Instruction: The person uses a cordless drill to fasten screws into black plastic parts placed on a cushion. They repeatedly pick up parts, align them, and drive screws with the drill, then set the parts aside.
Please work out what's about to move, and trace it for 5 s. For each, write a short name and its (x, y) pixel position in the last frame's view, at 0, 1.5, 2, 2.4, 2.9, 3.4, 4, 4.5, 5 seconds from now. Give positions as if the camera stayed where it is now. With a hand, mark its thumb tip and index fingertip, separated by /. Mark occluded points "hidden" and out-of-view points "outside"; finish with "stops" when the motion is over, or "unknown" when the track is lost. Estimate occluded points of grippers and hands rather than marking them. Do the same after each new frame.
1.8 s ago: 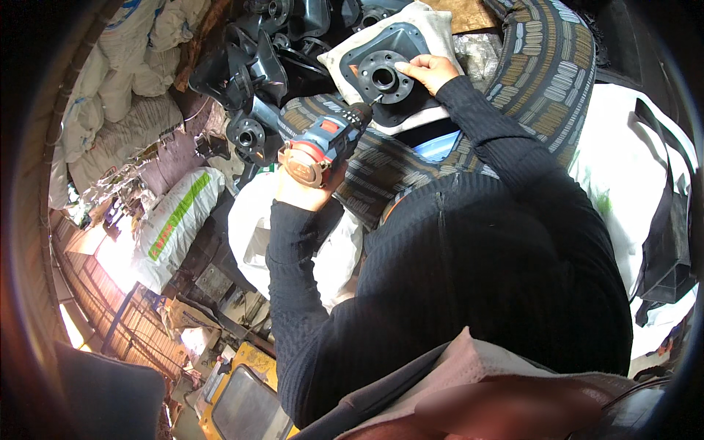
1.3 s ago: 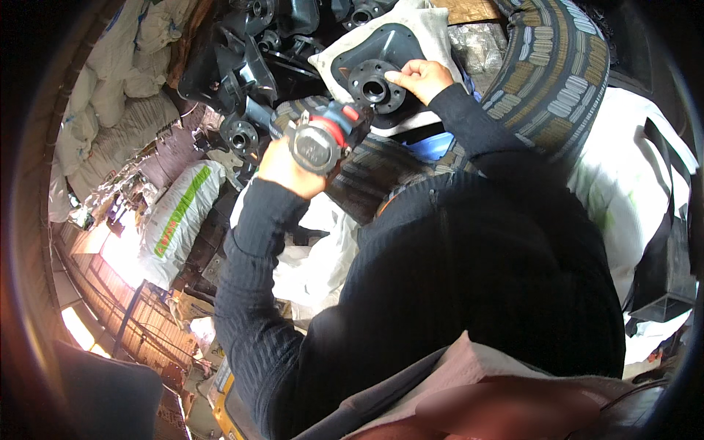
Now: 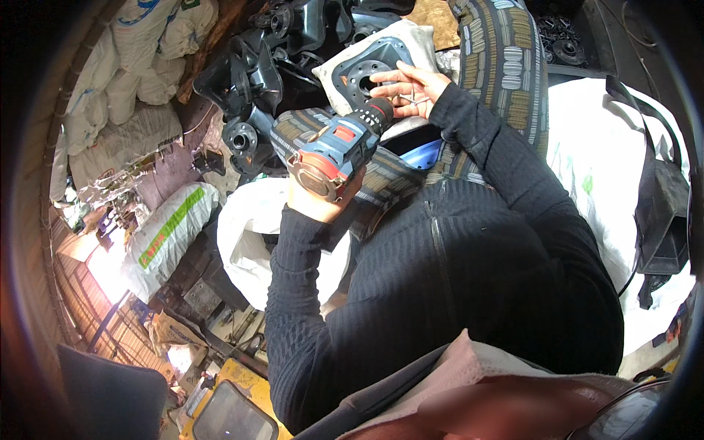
blue and red cordless drill: (337, 151) (337, 127) (348, 140) (344, 128) (346, 143) (325, 151) (316, 145) (321, 103) (328, 106)
a few silver screws: (411, 98) hidden hidden hidden (413, 91) (384, 90) (385, 85) hidden hidden
left hand: (357, 172)/(350, 152) (346, 154)/(334, 119) (351, 152)/(348, 113) (355, 147)/(343, 119) (369, 169)/(352, 134) (348, 169)/(339, 154) (338, 167)/(329, 142) (332, 129)/(318, 99) (332, 114)/(333, 86)
right hand: (399, 63)/(374, 79) (385, 79)/(394, 84) (383, 83)/(395, 91) (383, 77)/(394, 85) (412, 50)/(379, 63) (389, 82)/(381, 83) (397, 73)/(395, 83) (381, 89)/(392, 84) (382, 91)/(389, 86)

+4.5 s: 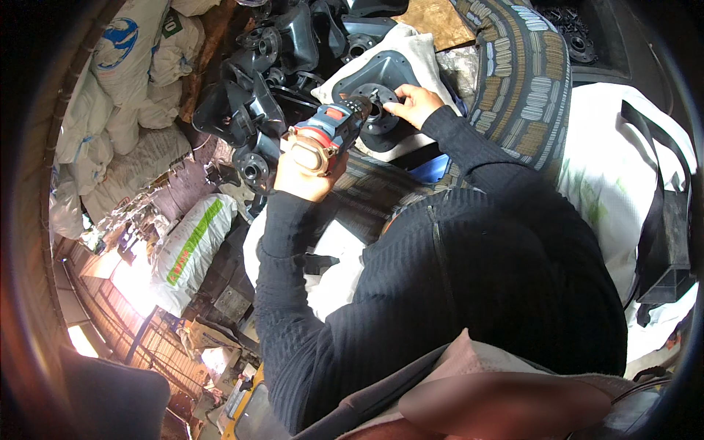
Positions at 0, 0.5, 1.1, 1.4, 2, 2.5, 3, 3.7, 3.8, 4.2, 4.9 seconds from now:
blue and red cordless drill: (327, 132) (334, 138) (327, 130) (379, 200) (374, 221) stops
black plastic horn with flange: (375, 97) (377, 91) (375, 94) (382, 90) (256, 63) outside stops
black plastic horn body: hidden hidden hidden hidden hidden hidden hidden (255, 227) (278, 157) (375, 105) (349, 113)
left hand: (341, 162)/(323, 131) (339, 152)/(335, 121) (351, 156)/(333, 136) (378, 217)/(366, 186) (328, 231)/(320, 228) (315, 208)/(308, 209) (315, 214)/(311, 217) (239, 282)/(224, 264) (254, 199)/(241, 182) (353, 130)/(338, 114) (343, 114)/(342, 99)
right hand: (386, 107)/(396, 99) (386, 112)/(394, 104) (384, 106)/(391, 97) (387, 88)/(397, 89) (226, 66)/(244, 66) (242, 48)/(255, 51) (300, 47)/(309, 43) outside (574, 18)/(574, 20) (563, 35)/(568, 37) (370, 120)/(376, 100)

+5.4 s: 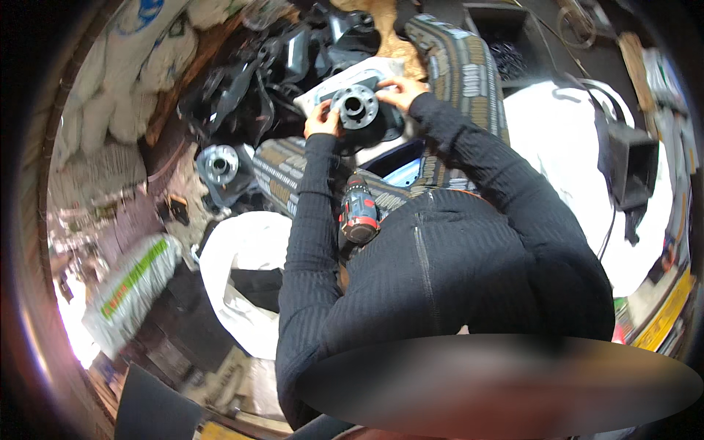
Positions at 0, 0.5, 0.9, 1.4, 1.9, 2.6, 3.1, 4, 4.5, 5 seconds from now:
blue and red cordless drill: (359, 211) (359, 211) (359, 211) (359, 211) (359, 211) (359, 211) (359, 211) (318, 194) (306, 179) (318, 189)
small black plastic bin: (631, 165) (631, 165) (632, 136) outside outside outside (651, 154) (630, 156) stops
handful of silver screws: hidden hidden hidden hidden hidden hidden hidden (404, 112) (398, 118) (397, 125)
left hand: (335, 110)/(328, 102) (613, 118)/(613, 86) (612, 101)/(620, 84) (420, 18)/outside (408, 30)/outside outside (651, 125)/(642, 109) (341, 210)/(328, 194) (328, 198)/(321, 183) (337, 196)/(328, 168)
right hand: (378, 97)/(381, 88) (380, 74)/(375, 78) (426, 65)/(410, 69) (450, 19)/(437, 8) (410, 2)/outside (424, 2)/outside (426, 25)/(412, 25) (387, 101)/(378, 101) (377, 107)/(371, 109) (375, 118)/(370, 124)

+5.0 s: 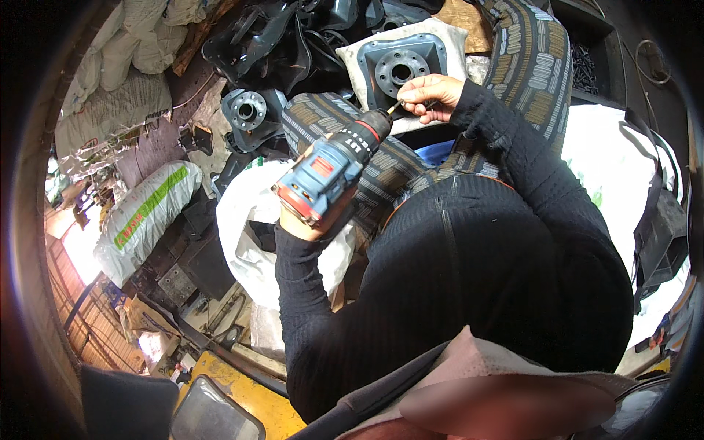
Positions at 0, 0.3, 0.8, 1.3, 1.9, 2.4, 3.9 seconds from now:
blue and red cordless drill: (328, 170) (323, 173) (341, 184) (310, 152) (325, 116) (318, 96) (330, 94)
round black flange ring with holes: (401, 73) (401, 73) (401, 73) (401, 73) (398, 82) (388, 71) (392, 91)
handful of silver screws: (430, 107) (428, 104) (429, 111) (452, 78) hidden hidden hidden
left hand: (348, 178)/(341, 149) (343, 183)/(330, 148) (346, 186)/(339, 158) (334, 177)/(326, 163) (339, 142)/(329, 114) (335, 122)/(321, 95) (333, 123)/(325, 93)
right hand: (406, 95)/(400, 99) (404, 90)/(400, 94) (402, 103)/(395, 111) (438, 55)/(424, 55) (410, 66)/(418, 70) (401, 58)/(408, 68) (412, 96)/(424, 104)

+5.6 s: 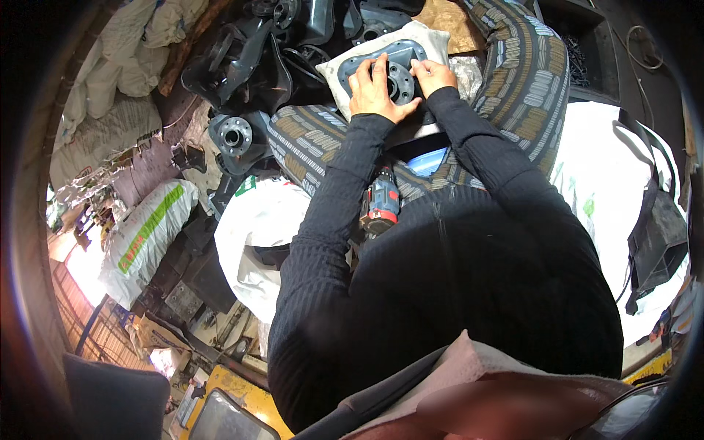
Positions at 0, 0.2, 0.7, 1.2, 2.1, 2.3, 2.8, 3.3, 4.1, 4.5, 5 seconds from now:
blue and red cordless drill: (381, 201) (381, 201) (381, 201) (380, 197) (337, 179) (327, 185) (336, 193) (325, 174) (330, 132) (349, 140) (344, 150)
round black flange ring with holes: (395, 84) (394, 83) (398, 78) (386, 83) (386, 83) (386, 83) (386, 83) (386, 83) (383, 92) (384, 94) (387, 81)
handful of silver screws: hidden hidden hidden (450, 105) (420, 134) (420, 130) (418, 131) hidden hidden hidden (442, 101)
left hand: (413, 101)/(385, 57) (410, 100)/(387, 53) (411, 100)/(392, 50) (376, 209)/(363, 170) (358, 194)/(353, 178) (353, 200)/(349, 183) (352, 199)/(352, 185) (337, 188)/(337, 168) (333, 154)/(313, 129) (348, 167)/(345, 135) (359, 181)/(351, 142)
right hand: (412, 62)/(413, 70) (417, 55)/(411, 66) (414, 55)/(410, 63) (436, 82)/(428, 77) (401, 122)/(378, 113) (401, 113)/(392, 108) (399, 108)/(388, 115) (419, 92)/(409, 99) (408, 92)/(406, 95) (408, 95)/(407, 100) (439, 76)/(412, 78)

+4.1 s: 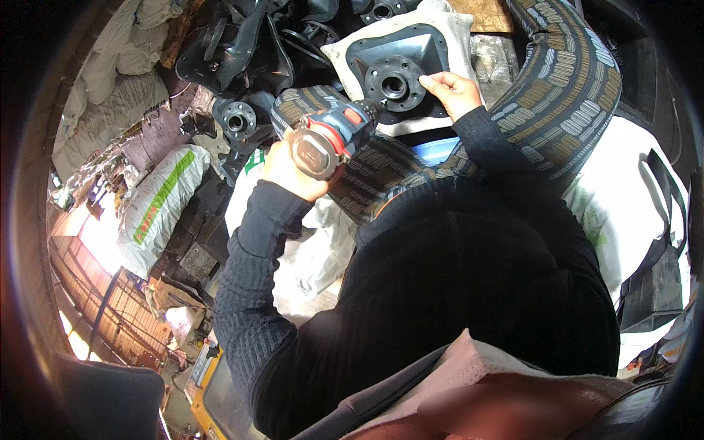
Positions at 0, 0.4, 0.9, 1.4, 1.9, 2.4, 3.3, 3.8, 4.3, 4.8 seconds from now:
blue and red cordless drill: (333, 136) (351, 150) (344, 164) (359, 177) (336, 177) (349, 184) (351, 144) (372, 137) (361, 126) (367, 171)
handful of silver screws: hidden hidden (458, 98) (443, 113) (441, 116) (439, 120) hidden hidden hidden (451, 105)
left hand: (337, 156)/(317, 125) (352, 170)/(350, 135) (362, 186)/(354, 150) (376, 192)/(366, 163) (357, 191)/(352, 166) (366, 195)/(361, 173) (358, 162)/(355, 140) (363, 149)/(349, 116) (372, 160)/(359, 115) (383, 188)/(376, 161)
right hand: (422, 81)/(421, 83) (422, 87)/(421, 89) (457, 71)/(427, 70) (437, 81)/(406, 83) (423, 90)/(404, 91) (425, 93)/(413, 94) (437, 70)/(432, 72) (412, 77)/(417, 87) (415, 73)/(417, 81) (447, 69)/(412, 77)

